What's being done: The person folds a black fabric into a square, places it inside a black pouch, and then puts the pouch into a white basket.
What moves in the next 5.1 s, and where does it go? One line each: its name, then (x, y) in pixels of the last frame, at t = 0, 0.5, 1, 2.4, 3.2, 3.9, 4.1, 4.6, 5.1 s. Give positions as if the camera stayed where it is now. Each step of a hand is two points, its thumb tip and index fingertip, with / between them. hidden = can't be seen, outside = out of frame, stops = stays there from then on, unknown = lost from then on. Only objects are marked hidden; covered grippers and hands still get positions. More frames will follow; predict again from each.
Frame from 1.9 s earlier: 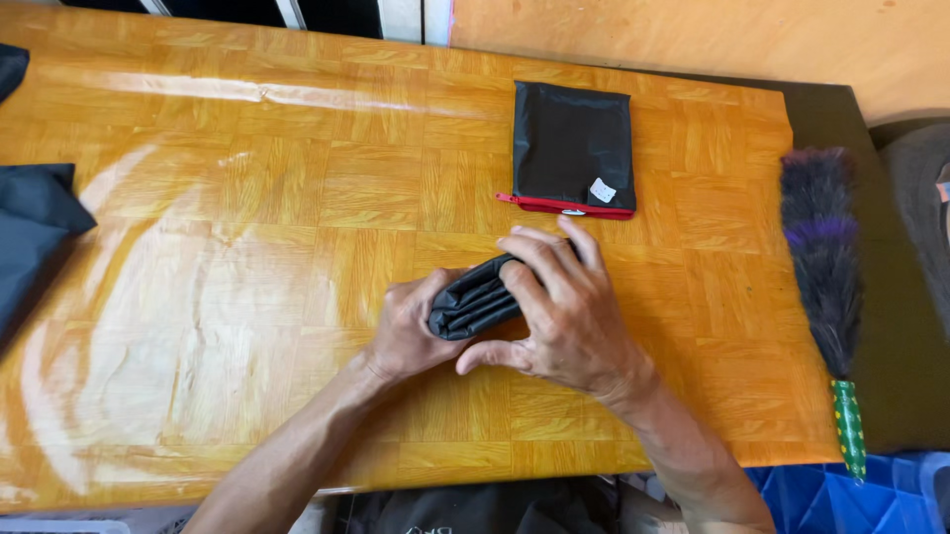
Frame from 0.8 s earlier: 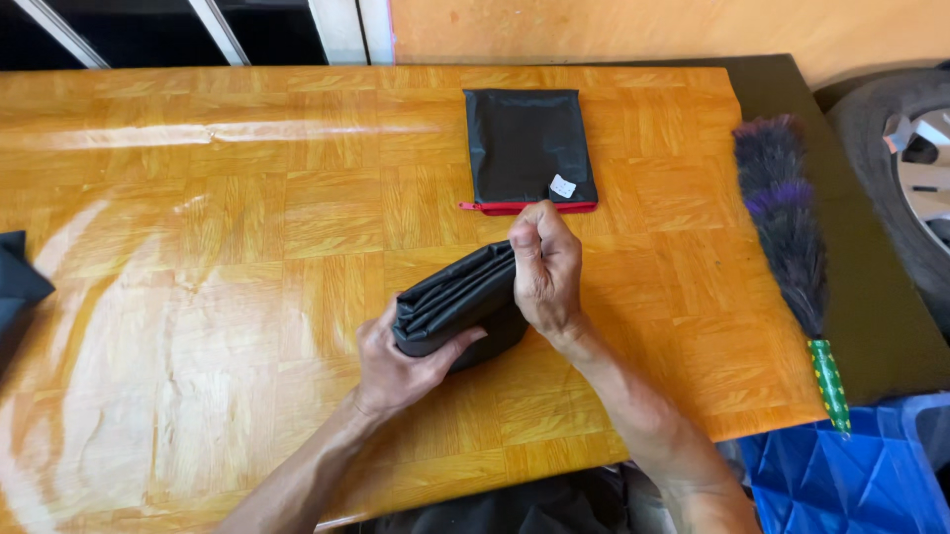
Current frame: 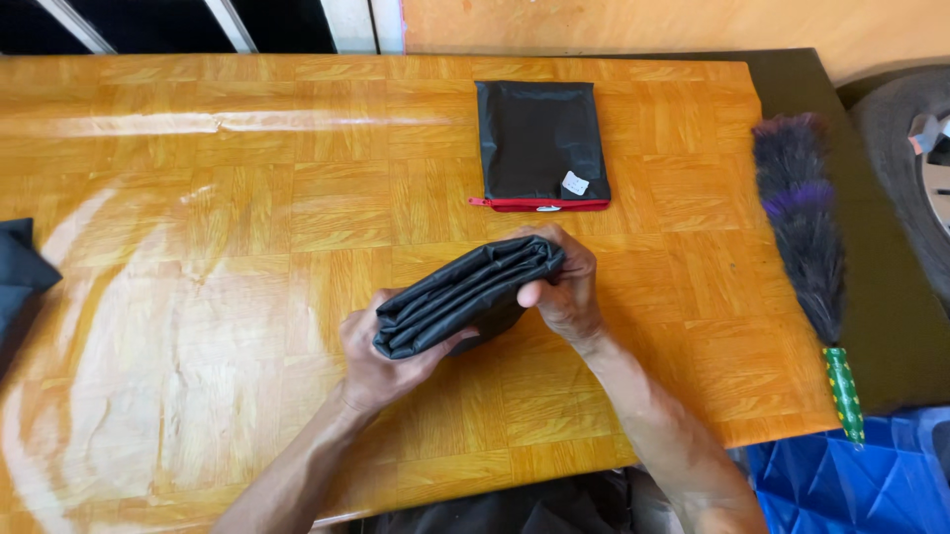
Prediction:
folded black fabric: (468, 294) (464, 306) (485, 278) (444, 284) (388, 230) (411, 231) (408, 226) (407, 217) (439, 217)
left hand: (454, 325)/(415, 308) (465, 333)/(438, 300) (453, 334)/(428, 316) (373, 234)/(390, 258) (328, 230)/(388, 235) (358, 234)/(388, 230) (349, 237)/(370, 235) (335, 232)/(349, 229) (430, 304)/(403, 292)
right hand: (517, 296)/(518, 255) (398, 379)/(425, 317) (394, 366)/(400, 340) (465, 280)/(461, 261) (415, 342)/(428, 297) (457, 284)/(463, 306) (459, 278)/(453, 305) (427, 310)/(490, 260) (451, 290)/(465, 247)

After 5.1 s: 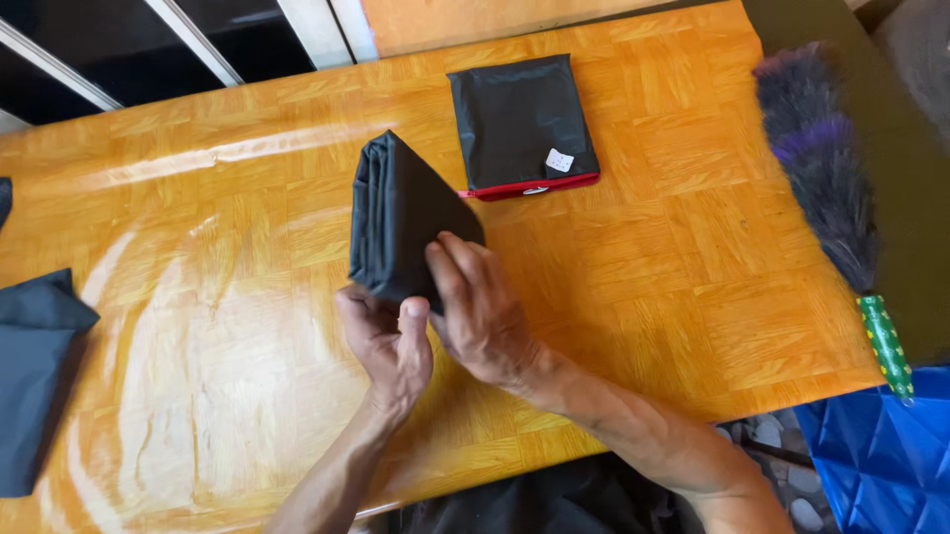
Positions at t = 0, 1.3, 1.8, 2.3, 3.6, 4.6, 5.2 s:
folded black fabric: (405, 220) (440, 291) (459, 287) (466, 290) (480, 288) (531, 269) (592, 255)
left hand: (413, 305)/(387, 296) (440, 318)/(387, 262) (470, 287)/(373, 222) (516, 349)/(467, 238) (398, 242)/(388, 253) (514, 264)/(479, 217) (527, 176)/(516, 179)
right hand: (425, 289)/(426, 246) (510, 265)/(509, 262) (490, 218)/(503, 254) (473, 214)/(493, 250) (490, 198)/(502, 236) (510, 233)/(537, 212) (571, 227)/(592, 202)

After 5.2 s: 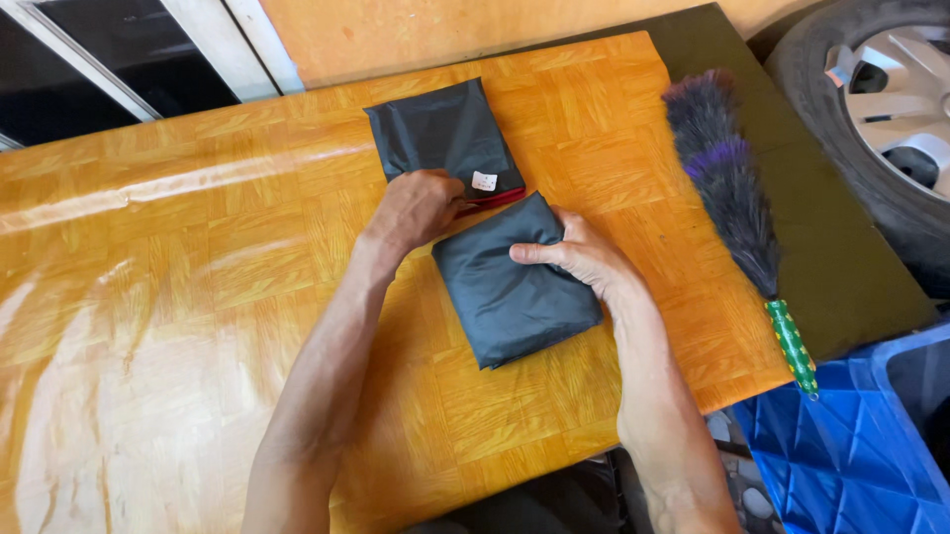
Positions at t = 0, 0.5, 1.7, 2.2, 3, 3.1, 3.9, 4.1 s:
folded black fabric: (517, 282) (521, 261) (496, 260) (499, 254) (512, 236) (516, 231) (469, 232) (465, 231)
black pouch with red zipper: (442, 145) (437, 152) (384, 159) (380, 163) (374, 145) (376, 143) (367, 153) (364, 154)
left hand: (458, 202)/(448, 206) (468, 201)/(464, 200) (425, 214)/(445, 162) (437, 190)/(457, 176) (422, 177)/(451, 143) (421, 184)/(456, 139) (420, 195)/(451, 165) (417, 201)/(453, 160)
right hand: (493, 256)/(515, 229) (514, 237)/(531, 206) (477, 233)/(488, 201) (488, 222)/(490, 191) (491, 223)/(533, 139) (505, 227)/(520, 157) (456, 232)/(457, 159) (454, 231)/(458, 156)

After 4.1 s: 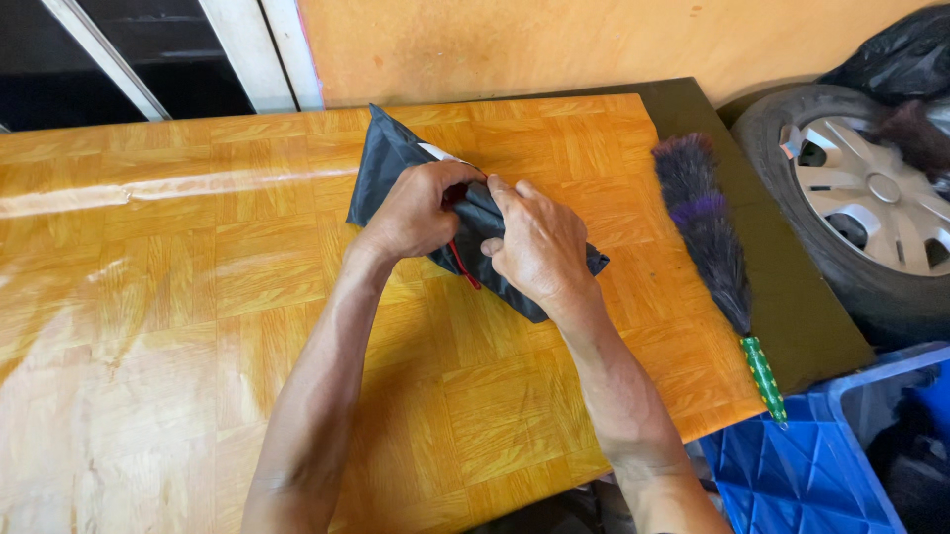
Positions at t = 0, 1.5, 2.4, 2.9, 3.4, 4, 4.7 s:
folded black fabric: (494, 252) (501, 279) (517, 232) (470, 260) (465, 269) (459, 280) (468, 281)
black pouch with red zipper: (404, 172) (407, 177) (515, 83) (457, 147) (464, 150) (473, 196) (483, 198)
left hand: (448, 221)/(487, 186) (463, 212)/(476, 215) (521, 169)/(437, 120) (464, 228)/(425, 188) (462, 242)/(438, 195) (451, 262)/(447, 214) (476, 259)/(438, 163)
right hand: (485, 252)/(493, 183) (488, 261)/(499, 218) (524, 195)/(567, 172) (564, 257)/(551, 148) (475, 256)/(498, 180) (475, 266)/(494, 226) (496, 239)/(526, 185)

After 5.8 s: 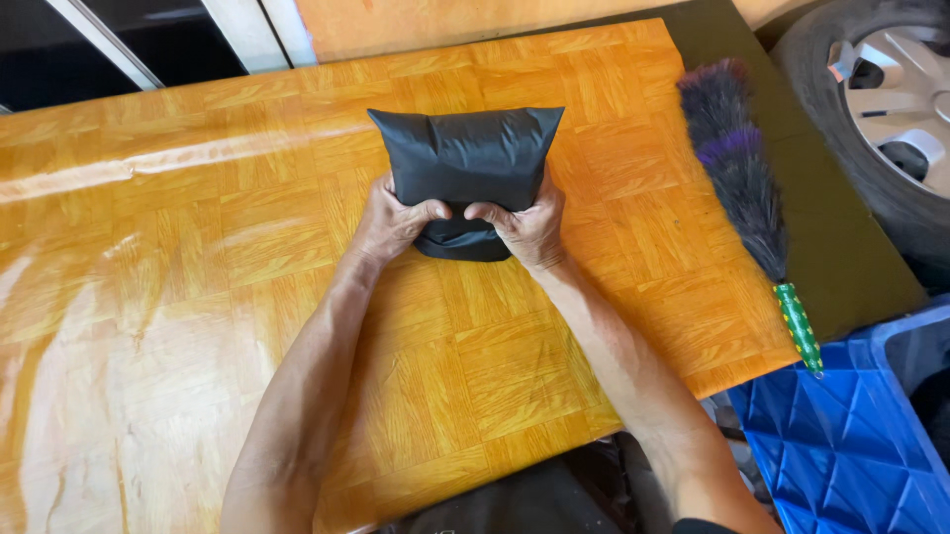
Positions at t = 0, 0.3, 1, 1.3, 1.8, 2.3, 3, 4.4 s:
folded black fabric: (463, 246) (463, 248) (463, 250) (467, 246) (476, 252) (471, 257) (469, 215) (475, 184)
black pouch with red zipper: (466, 165) (470, 167) (465, 179) (474, 176) (471, 185) (473, 191) (459, 137) (462, 124)
left hand: (456, 210)/(441, 177) (441, 209)/(412, 109) (453, 211)/(441, 169) (466, 201)/(431, 150) (474, 212)/(451, 167) (463, 217)/(446, 178) (423, 146)/(391, 135) (492, 212)/(456, 149)
right hand: (467, 205)/(511, 161) (538, 211)/(546, 126) (470, 207)/(527, 155) (479, 197)/(527, 144) (506, 178)/(509, 167) (476, 207)/(520, 160) (506, 170)/(531, 133) (514, 181)/(516, 155)

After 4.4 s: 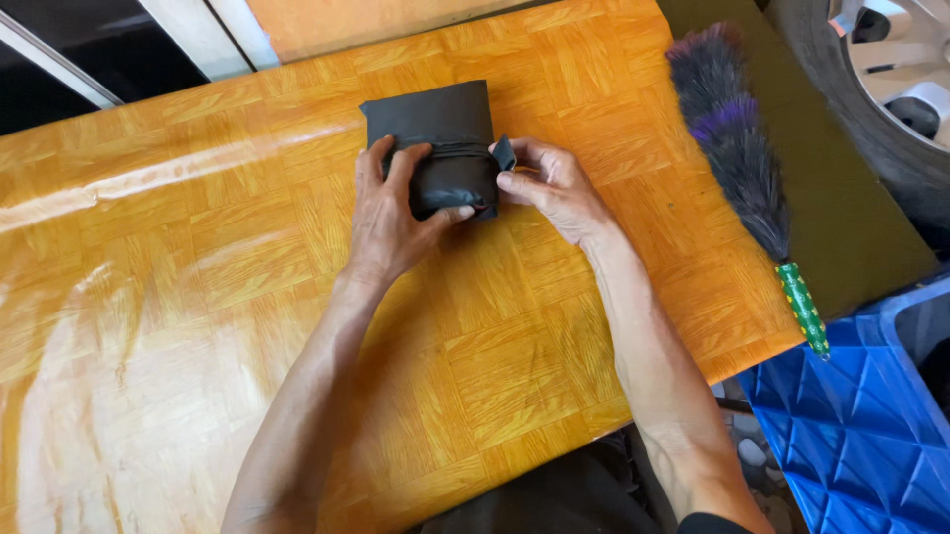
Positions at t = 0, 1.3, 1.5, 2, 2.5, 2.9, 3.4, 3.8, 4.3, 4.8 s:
folded black fabric: (450, 185) (449, 190) (451, 201) (453, 206) (435, 202) (430, 201) (432, 202) (425, 200) (430, 191) (434, 200)
left hand: (470, 214)/(426, 149) (446, 199)/(438, 157) (446, 203)/(442, 168) (443, 219)/(456, 191) (472, 241)/(470, 199) (465, 231)/(467, 193) (460, 229)/(465, 197) (408, 222)/(360, 165) (415, 207)/(367, 163) (418, 213)/(372, 186)
right hand: (492, 178)/(492, 149) (465, 197)/(481, 153) (473, 187)/(486, 156) (477, 186)/(485, 166) (494, 190)/(507, 155) (480, 203)/(491, 166) (466, 213)/(489, 181) (461, 216)/(488, 174) (468, 205)/(489, 170) (470, 208)/(489, 169)

